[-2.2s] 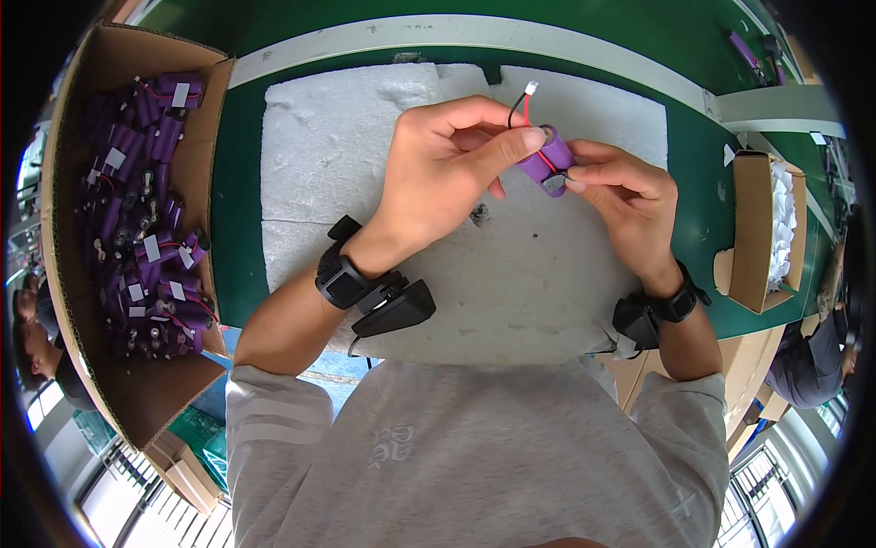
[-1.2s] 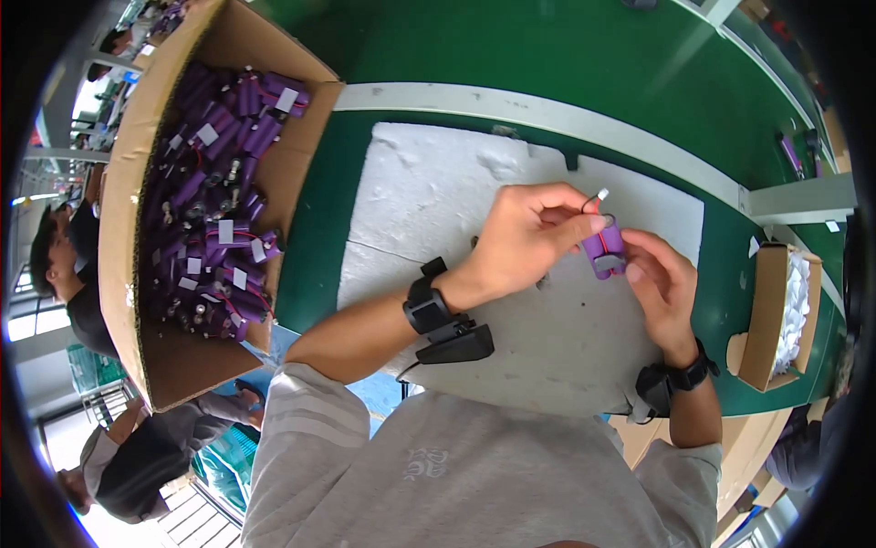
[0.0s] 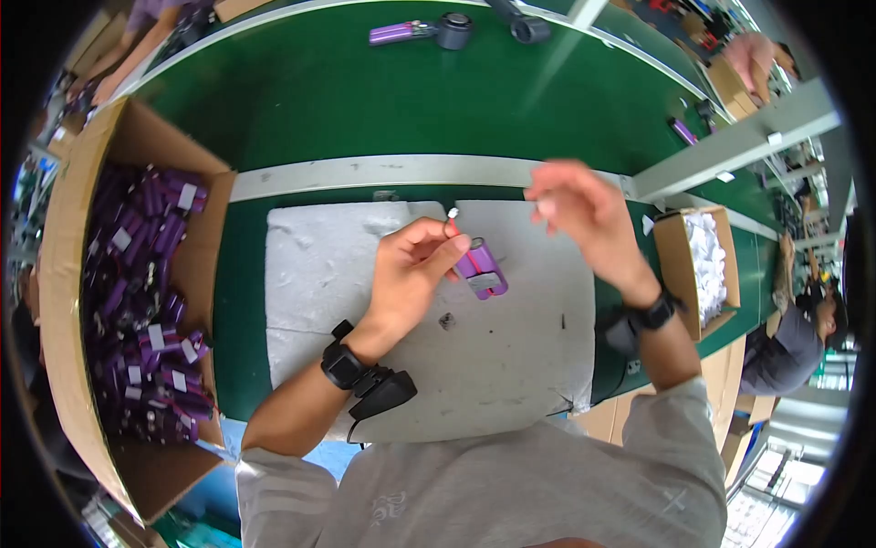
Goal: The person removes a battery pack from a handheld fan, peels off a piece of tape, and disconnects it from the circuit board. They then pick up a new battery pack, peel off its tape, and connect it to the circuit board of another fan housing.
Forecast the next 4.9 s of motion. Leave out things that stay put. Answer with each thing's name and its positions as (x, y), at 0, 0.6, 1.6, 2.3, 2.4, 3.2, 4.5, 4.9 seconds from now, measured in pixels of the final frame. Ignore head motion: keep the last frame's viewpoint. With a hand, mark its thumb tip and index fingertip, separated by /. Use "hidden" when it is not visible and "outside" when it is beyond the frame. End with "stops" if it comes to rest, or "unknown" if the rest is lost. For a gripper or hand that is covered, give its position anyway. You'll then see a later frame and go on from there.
purple battery pack: (480, 269) (473, 271) (429, 189) (447, 191) (443, 188) (507, 288) (508, 339) (513, 341)
black handheld fan housing: (520, 21) (519, 4) (506, 274) (492, 304) (483, 309) (470, 343) (477, 298) (480, 298)
small green circuit board: hidden hidden (494, 255) (492, 282) (480, 299) hidden (453, 322) (456, 322)
left hand: (464, 243)/(464, 241) (464, 243)/(462, 240) (379, 171)/(391, 174) (403, 184)/(413, 185) (399, 180)/(409, 182) (485, 266)/(480, 258) (444, 330)/(459, 315) (449, 329)/(461, 314)
right hand: (542, 201)/(531, 175) (525, 14)/outside (544, 293)/(518, 276) (510, 314)/(522, 276) (504, 317)/(515, 281) (525, 320)/(545, 289) (480, 328)/(495, 324) (482, 331)/(491, 327)

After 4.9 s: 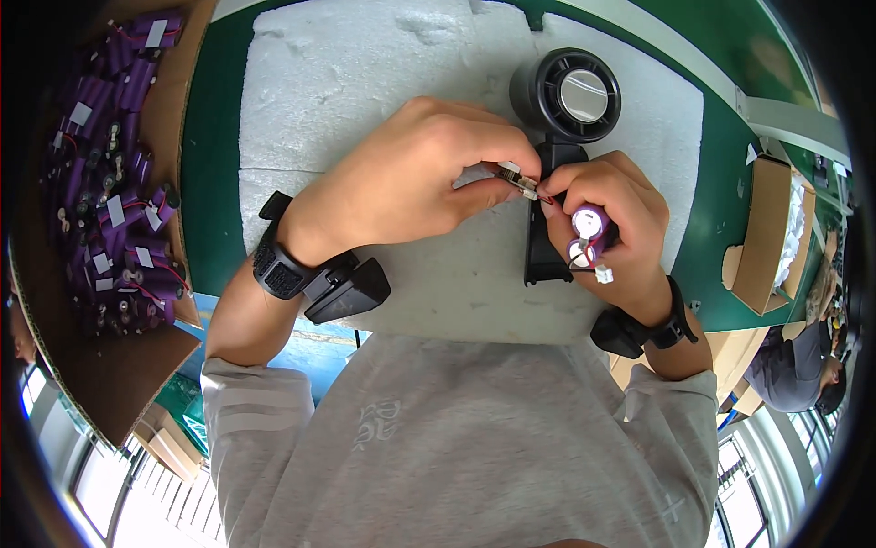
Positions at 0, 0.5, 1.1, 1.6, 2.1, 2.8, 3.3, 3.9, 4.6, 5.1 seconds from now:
purple battery pack: (591, 230) (579, 239) (573, 242) (630, 217) (608, 210) (610, 225) (611, 234) (609, 239) (614, 238) hidden
small green circuit board: (517, 181) (523, 202) (514, 202) (498, 178) (494, 165) (502, 176) (502, 171) (513, 171) (532, 168) (540, 172)
left hand: (505, 189)/(529, 171) (497, 199)/(534, 189) (511, 208)/(534, 202) (500, 199)/(511, 184) (503, 203)/(512, 183) (531, 209)/(535, 189) (519, 210)/(530, 179) (504, 210)/(547, 165) (511, 202)/(546, 162) (503, 194)/(558, 163)
right hand: (549, 202)/(570, 202) (550, 213)/(562, 211) (539, 218)/(543, 201) (637, 206)/(613, 165) (631, 214)/(591, 166) (567, 206)/(570, 178) (555, 196)/(560, 179) (552, 207)/(550, 189) (556, 204)/(558, 191) (559, 212)/(563, 200)

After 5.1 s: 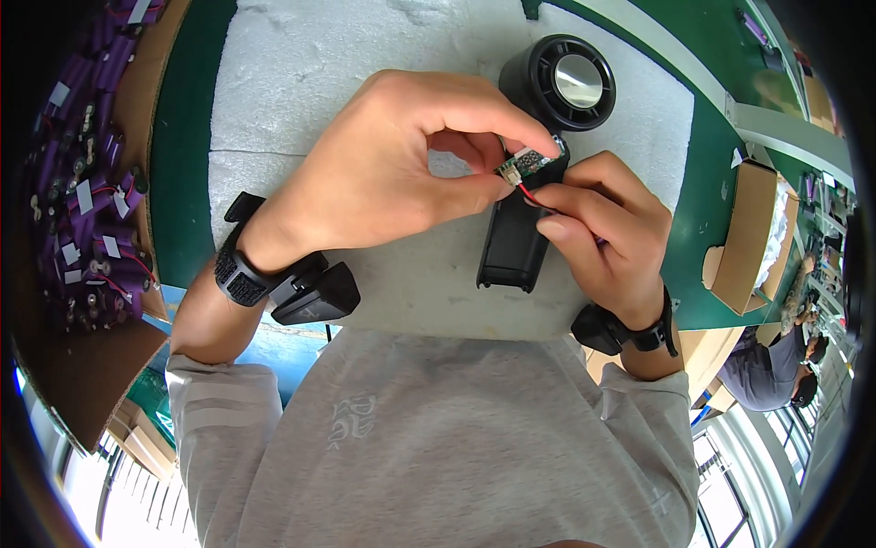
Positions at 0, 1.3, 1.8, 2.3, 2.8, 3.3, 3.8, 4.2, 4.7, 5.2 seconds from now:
purple battery pack: hidden (598, 214) (593, 213) (604, 206) (605, 210) (591, 212) (597, 216) (601, 214) (605, 211) (594, 244)
black handheld fan housing: (543, 153) (543, 153) (543, 153) (541, 152) (541, 154) (539, 155) (544, 151) (547, 151) (547, 149) (536, 127)
small green circuit board: (528, 162) (551, 168) (555, 167) (545, 157) (541, 166) (533, 173) (537, 168) (540, 167) (545, 179) (539, 151)
left hand: (487, 184)/(549, 153) (498, 174)/(541, 158) (497, 174)/(537, 160) (506, 180)/(546, 138) (498, 190)/(540, 144) (492, 188)/(526, 151) (493, 189)/(525, 148) (502, 190)/(529, 147) (518, 176)/(554, 166) (493, 157)/(547, 146)
right hand: (544, 204)/(549, 193) (542, 183)/(565, 143) (543, 184)/(558, 141) (548, 168)/(564, 141) (547, 175)/(560, 156) (542, 182)/(554, 157) (547, 176)/(564, 160) unknown

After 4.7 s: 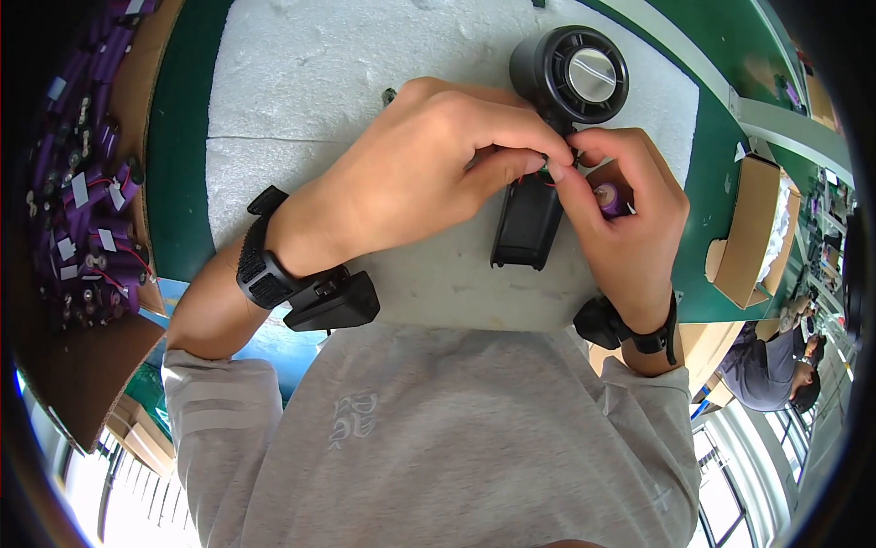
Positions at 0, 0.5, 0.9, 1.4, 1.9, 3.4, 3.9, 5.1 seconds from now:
purple battery pack: (610, 200) (597, 230) (590, 213) (597, 228) (553, 227) (506, 154) (503, 159) (609, 290)
black handheld fan housing: (553, 137) (539, 113) (532, 100) (528, 97) (521, 89) (494, 61) (473, 55) (641, 99)
small green circuit board: (550, 167) (545, 138) (525, 118) (541, 124) (544, 125) hidden (526, 131) hidden
left hand: (523, 163)/(560, 154) (498, 144)/(554, 133) (485, 137)/(538, 103) (495, 143)/(539, 107) (504, 145)/(541, 110) (500, 138)/(539, 112) (495, 156)/(538, 117) (508, 185)/(549, 129)
right hand: (559, 164)/(582, 151) (587, 225)/(589, 169) (589, 241)/(567, 141) (604, 300)/(578, 156) (563, 294)/(554, 174) (521, 239)/(560, 223) (521, 238)/(572, 232) (531, 177)/(540, 159)

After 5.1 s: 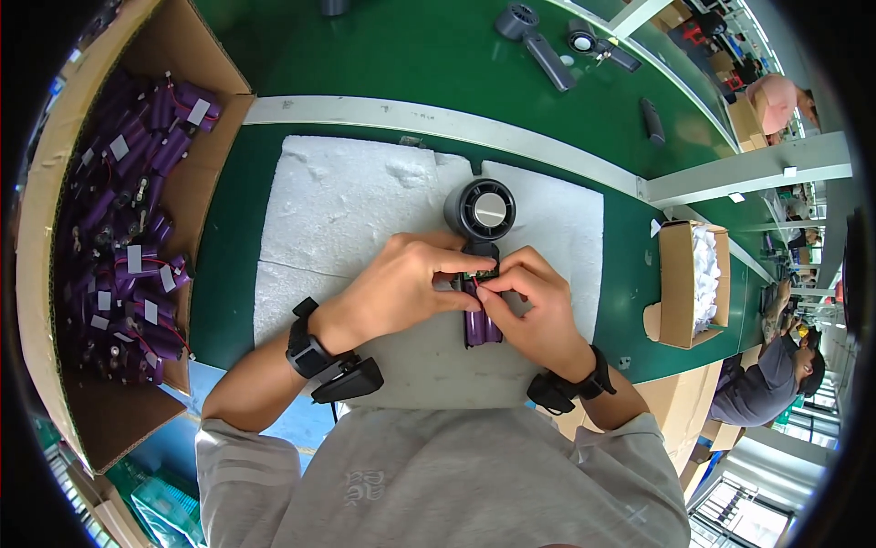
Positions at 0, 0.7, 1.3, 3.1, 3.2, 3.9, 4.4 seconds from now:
purple battery pack: (480, 315) (533, 47) stops
black handheld fan housing: (480, 256) (517, 25) stops
black handheld fan housing: (600, 47) (600, 47) (616, 62) (407, 231) (409, 230) (493, 245) (475, 271)
yellowish strip of tape: hidden hidden hidden (571, 129) (592, 107) (603, 85) (603, 85)
small green circuit board: hidden hidden hidden (450, 241) (451, 239) (447, 268) (446, 282)
left hand: (466, 304)/(488, 262) (433, 224)/(438, 176) (427, 221)/(434, 194) (427, 249)/(487, 193) (429, 245)/(488, 191) (487, 283)/(475, 243) (194, 83)/(172, 82)
right hand: (482, 297)/(486, 283) (512, 111)/(519, 67) (630, 86)/(637, 58) (584, 141)/(583, 121) (603, 125)/(604, 102) (502, 279)/(510, 220) (480, 304)/(489, 281)

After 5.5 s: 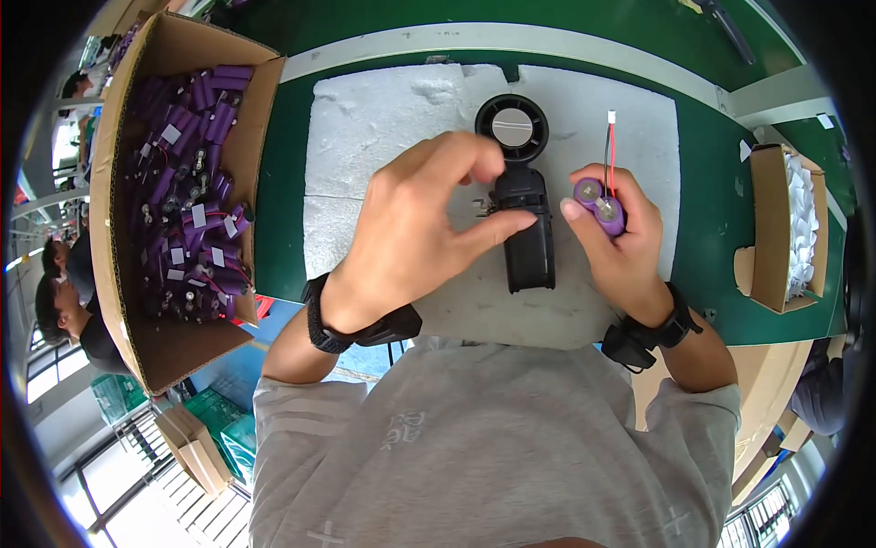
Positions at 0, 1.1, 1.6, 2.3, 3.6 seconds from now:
black handheld fan housing: (520, 189) (544, 179) (548, 179) (539, 182) (539, 182)
purple battery pack: (600, 207) (567, 236) (562, 244) (583, 233) hidden
small green circuit board: (483, 207) (513, 206) (521, 191) (506, 201) (503, 221)
left hand: (505, 212)/(490, 175) (520, 224)/(529, 198) (487, 213)/(516, 208) (498, 220)/(520, 205) (527, 192)/(521, 210)
right hand: (560, 218)/(573, 178) (551, 225)/(545, 202) (556, 236)/(545, 210) (551, 235)/(561, 214) (561, 206)/(556, 195)

